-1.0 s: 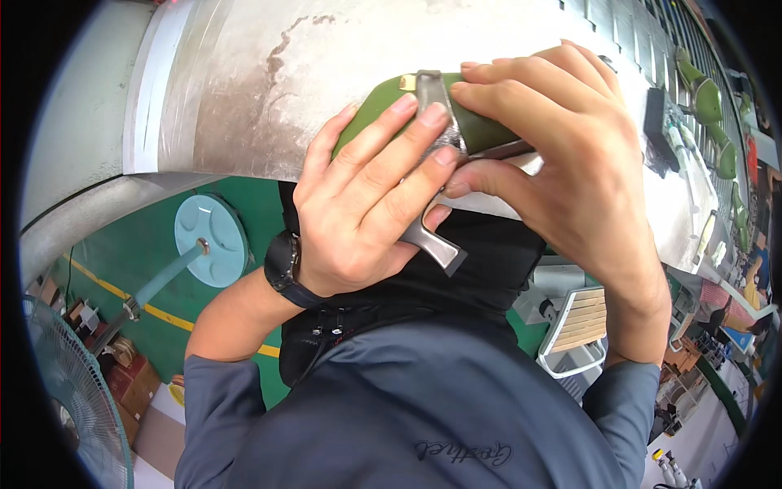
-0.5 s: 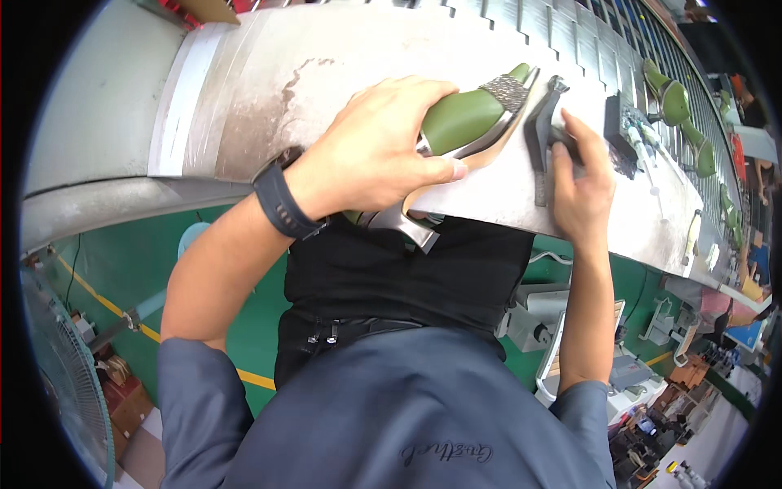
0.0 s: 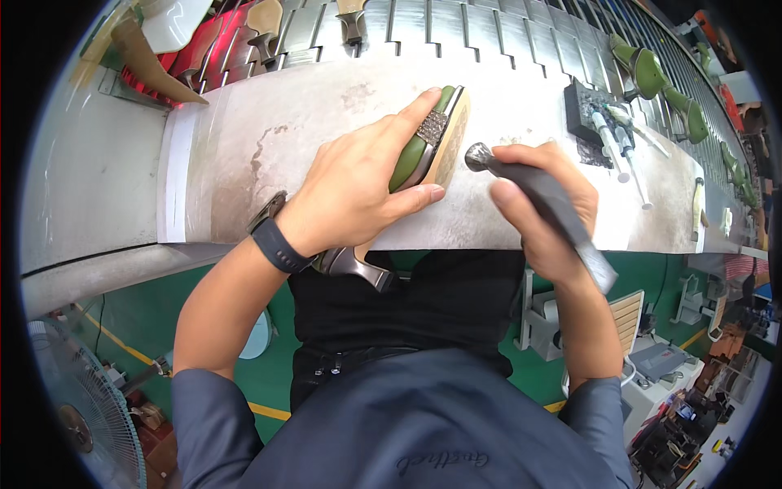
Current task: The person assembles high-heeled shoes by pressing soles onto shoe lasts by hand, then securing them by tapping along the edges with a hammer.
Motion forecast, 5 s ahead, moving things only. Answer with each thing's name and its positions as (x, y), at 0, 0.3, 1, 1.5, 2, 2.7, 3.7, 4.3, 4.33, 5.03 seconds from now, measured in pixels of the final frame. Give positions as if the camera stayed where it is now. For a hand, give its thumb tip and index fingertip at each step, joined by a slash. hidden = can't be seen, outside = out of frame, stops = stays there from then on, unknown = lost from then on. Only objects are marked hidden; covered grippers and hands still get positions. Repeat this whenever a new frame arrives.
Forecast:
silver high-heeled shoe on green last: (397, 183) (397, 179) (398, 182) (394, 191) (389, 193) (379, 141) (321, 262) (329, 176) stops
black cobbler's hammer: (544, 202) (533, 136) (531, 88) (455, 264) (437, 275) (514, 202) (532, 387) (465, 223) (465, 220) (444, 276)
left hand: (429, 186)/(432, 87) (422, 187)/(433, 88) (422, 200)/(431, 92) (409, 199)/(426, 89) (408, 160)/(406, 135) (435, 130)/(399, 70) (430, 336)/(383, 292) (399, 247)/(355, 201) (399, 247)/(355, 202) (368, 228)/(354, 203)
right hand: (498, 183)/(500, 148) (490, 130)/(485, 107) (490, 87)/(479, 83) (424, 232)/(429, 199) (408, 260)/(409, 223) (462, 189)/(461, 153) (463, 410)/(452, 313) (453, 216)/(431, 197) (454, 214)/(431, 194) (403, 290)/(398, 245)

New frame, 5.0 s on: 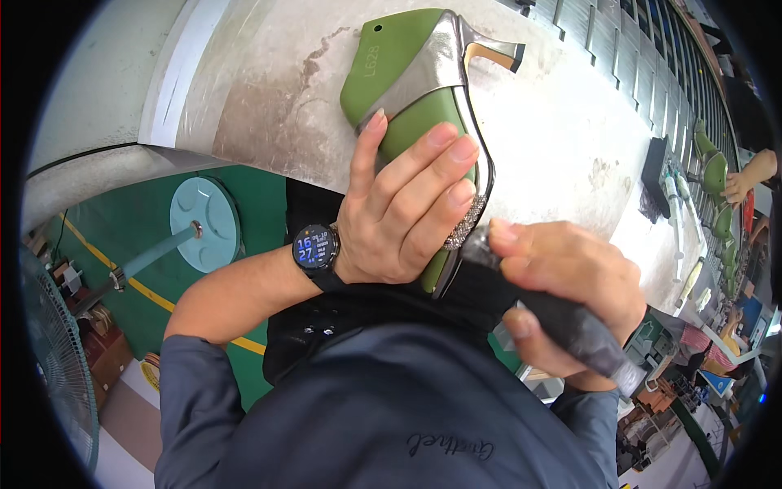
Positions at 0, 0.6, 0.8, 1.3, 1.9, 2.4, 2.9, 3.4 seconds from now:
silver high-heeled shoe on green last: (425, 125) (426, 123) (428, 124) (435, 150) (431, 127) (415, 118) (416, 116) (361, 98)
black cobbler's hammer: (562, 318) (600, 215) (606, 152) (571, 70) (572, 58) (579, 258) (574, 264) (599, 156)
left hand: (453, 205)/(469, 179) (458, 223)/(473, 198) (464, 226)/(479, 205) (466, 261)/(484, 230) (465, 230)/(481, 209) (465, 231)/(460, 180) (469, 229)/(461, 157) (131, 143)/(235, 37)
right hand: (501, 311)/(515, 259) (569, 225)/(555, 180) (588, 158)/(553, 143) (541, 66)/(518, 60) (521, 61)/(503, 78) (544, 252)/(539, 205) (535, 251)/(534, 199) (615, 162)/(508, 129)

